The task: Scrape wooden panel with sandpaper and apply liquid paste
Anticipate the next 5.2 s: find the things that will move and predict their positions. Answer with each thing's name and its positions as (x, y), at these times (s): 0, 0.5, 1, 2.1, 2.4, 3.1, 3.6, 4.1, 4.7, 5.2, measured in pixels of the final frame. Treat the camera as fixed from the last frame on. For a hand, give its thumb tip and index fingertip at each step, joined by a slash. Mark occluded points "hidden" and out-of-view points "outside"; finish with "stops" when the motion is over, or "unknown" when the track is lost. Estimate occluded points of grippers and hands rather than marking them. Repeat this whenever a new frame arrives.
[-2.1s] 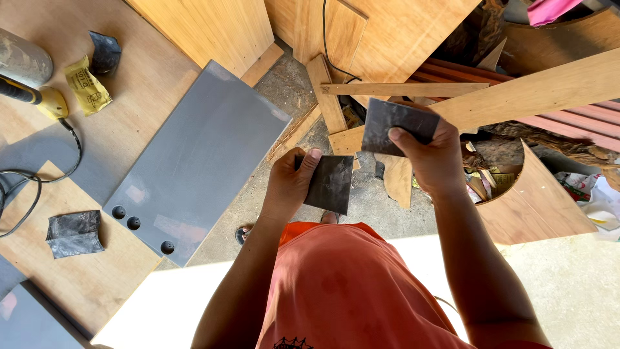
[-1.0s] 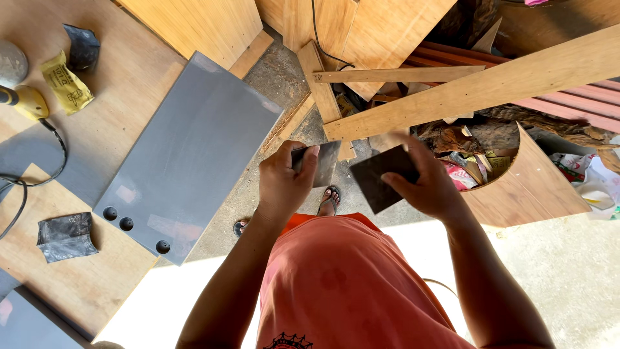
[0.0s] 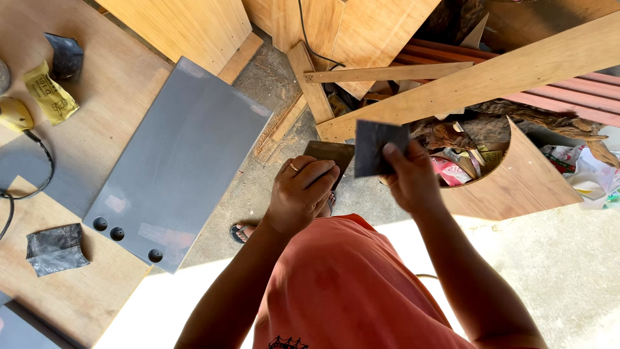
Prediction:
dark metal scraper blade: (328, 160) (328, 150) (321, 142) (357, 126) (334, 139) (342, 171) (383, 144) (397, 151) (383, 180) (374, 180)
dark metal scraper blade: (381, 148) (374, 165) (368, 168) (441, 138) (372, 149) (383, 159) (426, 198) (432, 217) (451, 190) (432, 179)
left hand: (331, 176)/(336, 175) (337, 171)/(339, 169) (324, 165)/(329, 161) (347, 122)/(347, 118) (337, 130)/(366, 138) (354, 151)/(368, 164) (397, 160)/(403, 165) (407, 162)/(406, 176) (397, 168)/(400, 186) (384, 166)/(387, 186)
right hand: (385, 145)/(384, 144) (387, 166)/(375, 162) (373, 164)/(375, 167) (445, 138)/(446, 133) (381, 166)/(368, 151) (375, 179)/(373, 158) (417, 232)/(400, 196) (431, 246)/(414, 212) (456, 205)/(450, 179) (440, 193)/(426, 173)

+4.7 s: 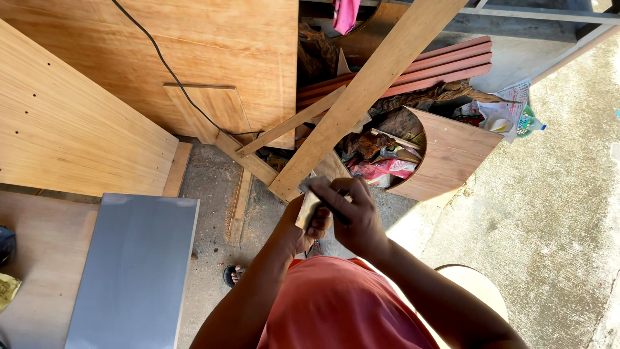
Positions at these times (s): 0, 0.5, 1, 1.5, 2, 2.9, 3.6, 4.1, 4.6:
dark metal scraper blade: (309, 207) (298, 212) (278, 219) (261, 229) (267, 240) (274, 234) (281, 247) (278, 258) (271, 260)
dark metal scraper blade: (321, 192) (306, 191) (272, 207) (255, 219) (254, 191) (264, 189) (269, 206) (273, 219) (285, 233)
left hand: (315, 193)/(324, 205) (299, 197)/(310, 211) (277, 202)/(297, 204) (265, 212)/(279, 222) (268, 227)/(285, 223) (275, 218)/(289, 219) (283, 236)/(295, 235) (281, 243)/(289, 242) (275, 246)/(280, 254)
right hand: (332, 201)/(315, 185) (318, 198)/(298, 189) (279, 214)/(261, 204) (265, 225)/(247, 222) (254, 186)/(261, 185) (262, 186)/(270, 184) (266, 201)/(277, 200) (270, 215)/(278, 211) (280, 229)/(285, 221)

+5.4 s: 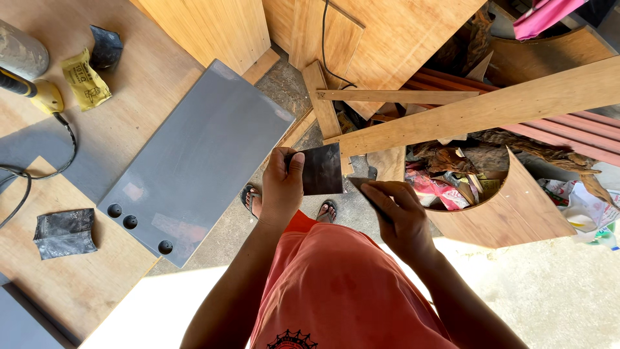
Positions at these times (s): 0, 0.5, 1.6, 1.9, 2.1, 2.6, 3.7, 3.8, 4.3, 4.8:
dark metal scraper blade: (318, 170) (324, 176) (244, 263) (213, 286) (236, 282) (245, 314) outside outside outside outside
dark metal scraper blade: (367, 191) (357, 190) (270, 206) (258, 251) (256, 232) (268, 245) outside outside outside outside
left hand: (297, 156)/(298, 157) (303, 168)/(305, 166) (236, 265)/(229, 262) (208, 293)/(204, 298) (232, 285)/(233, 291) (241, 325)/(242, 325) outside outside outside outside
right hand: (373, 200)/(362, 190) (370, 203)/(344, 189) (263, 201)/(270, 183) (246, 251)/(235, 231) (247, 231)/(241, 214) (255, 247)/(257, 243) outside outside outside outside

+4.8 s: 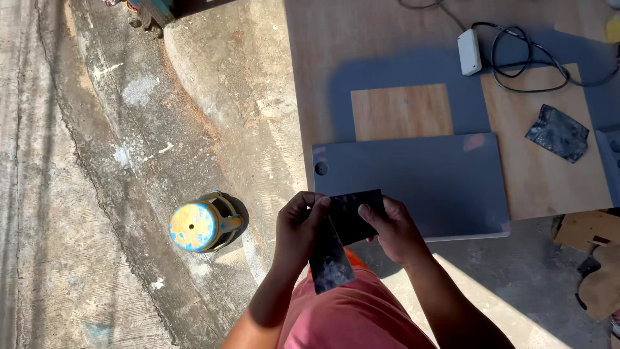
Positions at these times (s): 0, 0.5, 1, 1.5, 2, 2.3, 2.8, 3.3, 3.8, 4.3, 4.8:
dark metal scraper blade: (329, 260) (289, 203) (214, 116) (162, 58) outside outside outside outside outside outside outside
dark metal scraper blade: (356, 215) (334, 149) (280, 99) (235, 14) outside outside outside outside outside outside outside
left hand: (326, 199)/(328, 206) (310, 154)/(309, 162) (252, 77)/(253, 84) (194, 9)/(205, 24) outside outside outside outside outside outside outside
right hand: (364, 206)/(357, 212) (346, 140)/(341, 150) (292, 95)/(284, 103) (239, 13)/(238, 18) outside outside outside outside outside outside outside

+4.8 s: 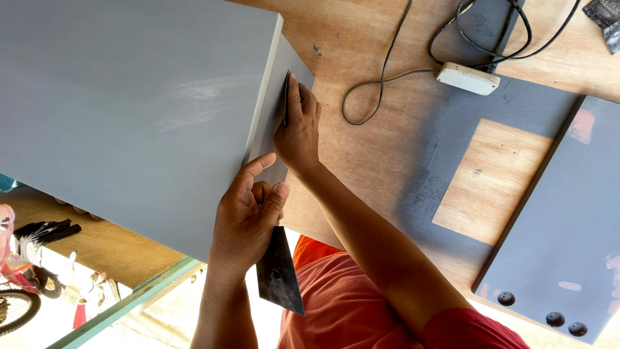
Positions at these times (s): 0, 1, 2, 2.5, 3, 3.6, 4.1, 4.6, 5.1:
dark metal scraper blade: (287, 97) (314, 79) (314, 70) (292, 94) (293, 95) (292, 93) stops
right hand: (294, 111)/(293, 72) (307, 87)/(310, 62) (313, 82)/(313, 51) (295, 113)/(293, 77) (298, 112)/(292, 77) stops

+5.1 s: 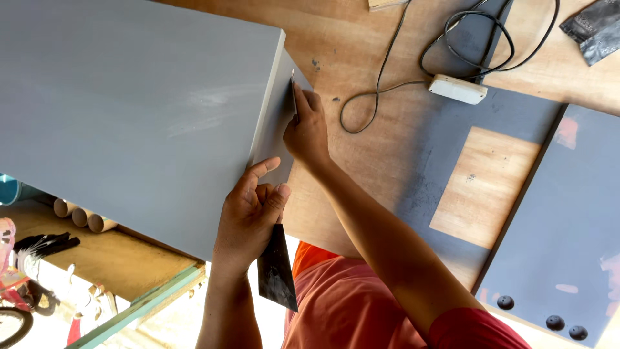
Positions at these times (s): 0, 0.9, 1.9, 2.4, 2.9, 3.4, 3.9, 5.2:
dark metal scraper blade: (277, 270) (281, 269) (330, 213) (327, 216) (321, 214) (315, 212) (321, 215) (297, 267)
dark metal scraper blade: (294, 100) (322, 81) (346, 166) (344, 126) (326, 128) (318, 138) (336, 166) (316, 221)
left hand: (282, 185)/(278, 161) (284, 188)/(283, 167) (324, 159)/(327, 163) (321, 173)/(323, 178) (317, 168)/(318, 171) (311, 162)/(310, 165) (315, 166)/(316, 178) (299, 216)/(297, 228)
right hand: (300, 118)/(296, 84) (325, 94)/(322, 68) (341, 161)/(343, 160) (347, 125)/(342, 125) (326, 130)/(321, 117) (323, 147)/(314, 132) (344, 121)/(325, 141) (336, 112)/(333, 104)

